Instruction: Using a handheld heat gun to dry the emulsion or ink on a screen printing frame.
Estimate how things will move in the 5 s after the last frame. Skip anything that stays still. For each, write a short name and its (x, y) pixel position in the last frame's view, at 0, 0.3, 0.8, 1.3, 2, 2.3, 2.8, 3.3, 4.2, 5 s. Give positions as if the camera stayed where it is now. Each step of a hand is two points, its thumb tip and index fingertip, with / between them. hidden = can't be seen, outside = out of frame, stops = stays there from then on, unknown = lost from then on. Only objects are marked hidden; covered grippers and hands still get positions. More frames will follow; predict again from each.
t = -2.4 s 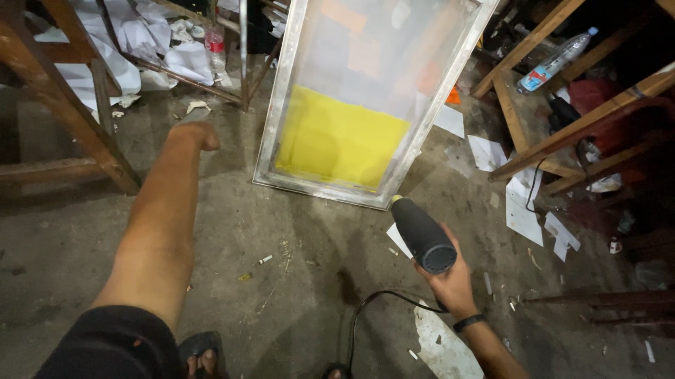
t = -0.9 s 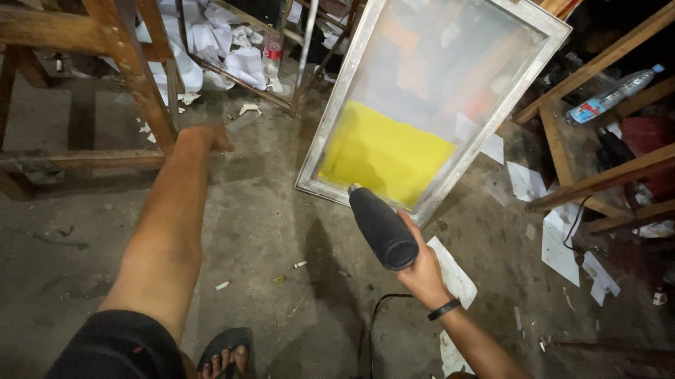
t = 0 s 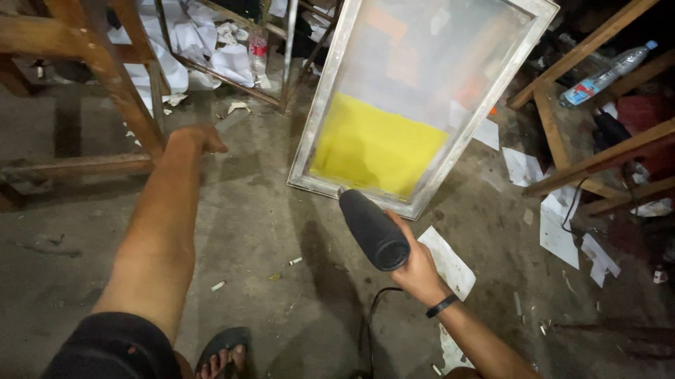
black corded heat gun: (373, 230) (389, 235) (418, 241) (442, 247) (444, 248) (424, 241) (393, 231) (365, 221) (386, 235) (422, 243)
left hand: (233, 149)/(210, 142) (235, 149)/(215, 143) (248, 146)/(225, 143) (245, 147)/(226, 144) (254, 145)/(234, 141) (249, 141)/(228, 138) (229, 148)/(208, 141) (216, 148)/(196, 145) (229, 149)/(208, 133) (245, 149)/(220, 144)
right hand: (390, 258)/(388, 210) (401, 265)/(404, 216) (425, 274)/(436, 227) (436, 280)/(459, 234) (438, 279)/(463, 237) (423, 274)/(443, 226) (399, 264)/(408, 213) (378, 252)/(379, 203) (399, 262)/(400, 217) (431, 276)/(439, 228)

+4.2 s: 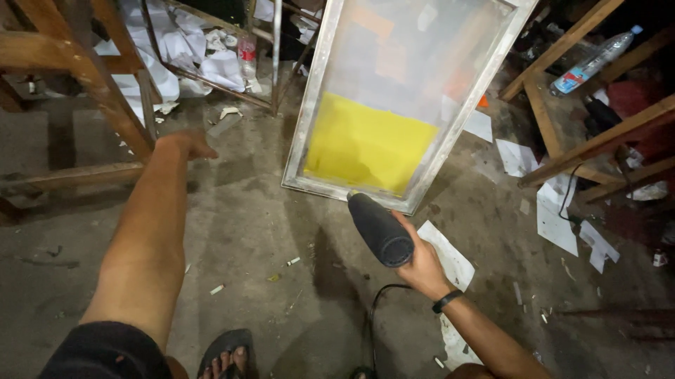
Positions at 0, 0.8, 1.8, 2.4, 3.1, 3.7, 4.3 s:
black corded heat gun: (381, 230) (416, 237) (442, 241) (432, 241) (404, 235) (376, 226) (356, 221)
left hand: (223, 154)/(202, 140) (238, 153)/(214, 149) (244, 149)/(221, 145) (244, 148)/(225, 145) (237, 152)/(213, 147) (226, 154)/(205, 150) (228, 157)/(201, 145)
right hand: (395, 256)/(393, 212) (427, 268)/(433, 220) (432, 266)/(459, 229) (427, 267)/(448, 226) (405, 265)/(418, 217) (391, 255)/(388, 205) (370, 252)/(367, 201)

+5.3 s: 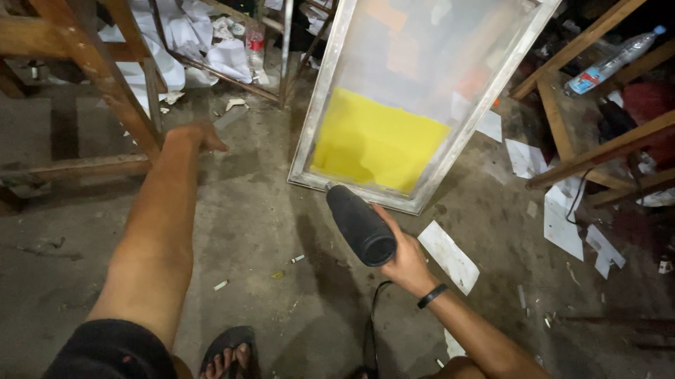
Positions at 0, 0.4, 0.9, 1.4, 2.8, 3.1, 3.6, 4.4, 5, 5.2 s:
black corded heat gun: (361, 225) (387, 232) (415, 237) (435, 241) (388, 227) (370, 221) (350, 216) (407, 230) (442, 239) (451, 239)
left hand: (232, 149)/(206, 140) (234, 146)/(213, 145) (241, 147)/(222, 143) (242, 146)/(219, 143) (239, 143)/(219, 142) (229, 148)/(210, 147) (237, 148)/(214, 143) (242, 144)/(224, 142) (254, 143)/(238, 138) (252, 146)/(235, 142)
right hand: (377, 253)/(373, 204) (401, 265)/(402, 213) (426, 271)/(431, 221) (431, 273)/(451, 227) (403, 261)/(403, 209) (388, 249)/(384, 201) (365, 247)/(362, 196) (418, 262)/(424, 213) (432, 269)/(460, 227) (436, 266)/(471, 226)

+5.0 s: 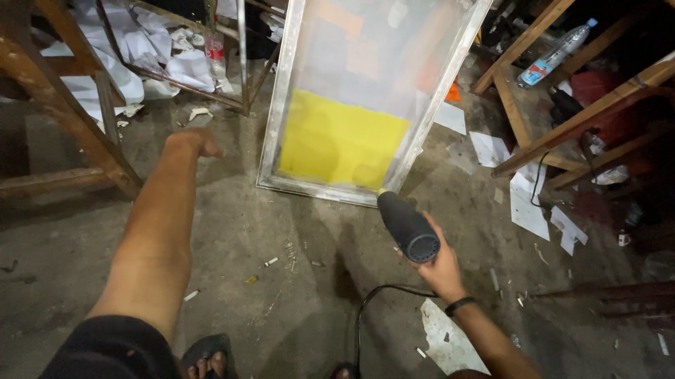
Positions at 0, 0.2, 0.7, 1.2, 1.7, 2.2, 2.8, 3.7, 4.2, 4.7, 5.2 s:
black corded heat gun: (408, 226) (416, 226) (397, 219) (356, 210) (331, 204) (375, 214) (418, 223) (376, 209) (341, 198) (352, 199) (397, 212)
left hand: (221, 150)/(205, 147) (219, 154)/(202, 151) (217, 154)/(200, 151) (198, 154)/(179, 153) (190, 161)/(166, 149) (207, 161)/(184, 153) (216, 157)/(194, 152) (214, 157)/(193, 151) (206, 157)/(188, 157) (201, 159)/(188, 158) (214, 157)/(196, 154)
right hand: (400, 256)/(424, 214) (404, 253)/(434, 212) (387, 247)/(415, 203) (368, 240)/(370, 190) (344, 238)/(345, 181) (368, 245)/(390, 193) (404, 250)/(435, 211) (367, 240)/(392, 192) (350, 227)/(355, 177) (358, 227)/(369, 177) (387, 242)/(417, 197)

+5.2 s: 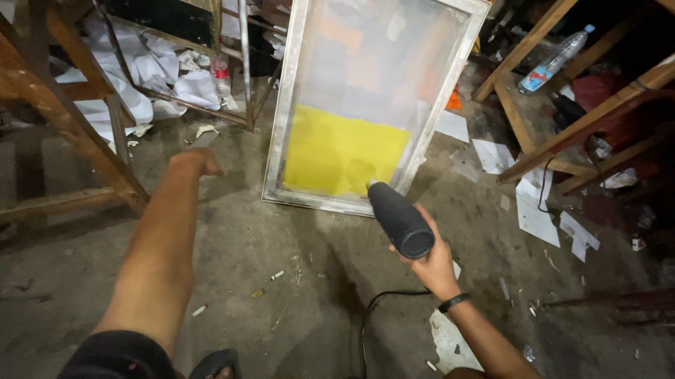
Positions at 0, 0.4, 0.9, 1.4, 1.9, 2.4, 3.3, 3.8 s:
black corded heat gun: (401, 220) (426, 225) (408, 219) (364, 206) (339, 203) (370, 209) (427, 224) (392, 209)
left hand: (223, 172)/(206, 169) (224, 173)/(205, 169) (223, 171)/(205, 167) (215, 172)/(200, 170) (214, 175)/(192, 174) (214, 173)/(196, 172) (222, 174)/(205, 169) (218, 176)/(200, 164)
right hand: (392, 250)/(420, 205) (412, 252)/(446, 214) (395, 250)/(426, 206) (359, 237)/(380, 190) (354, 238)/(355, 182) (369, 239)/(387, 192) (411, 245)/(446, 210) (383, 238)/(410, 193)

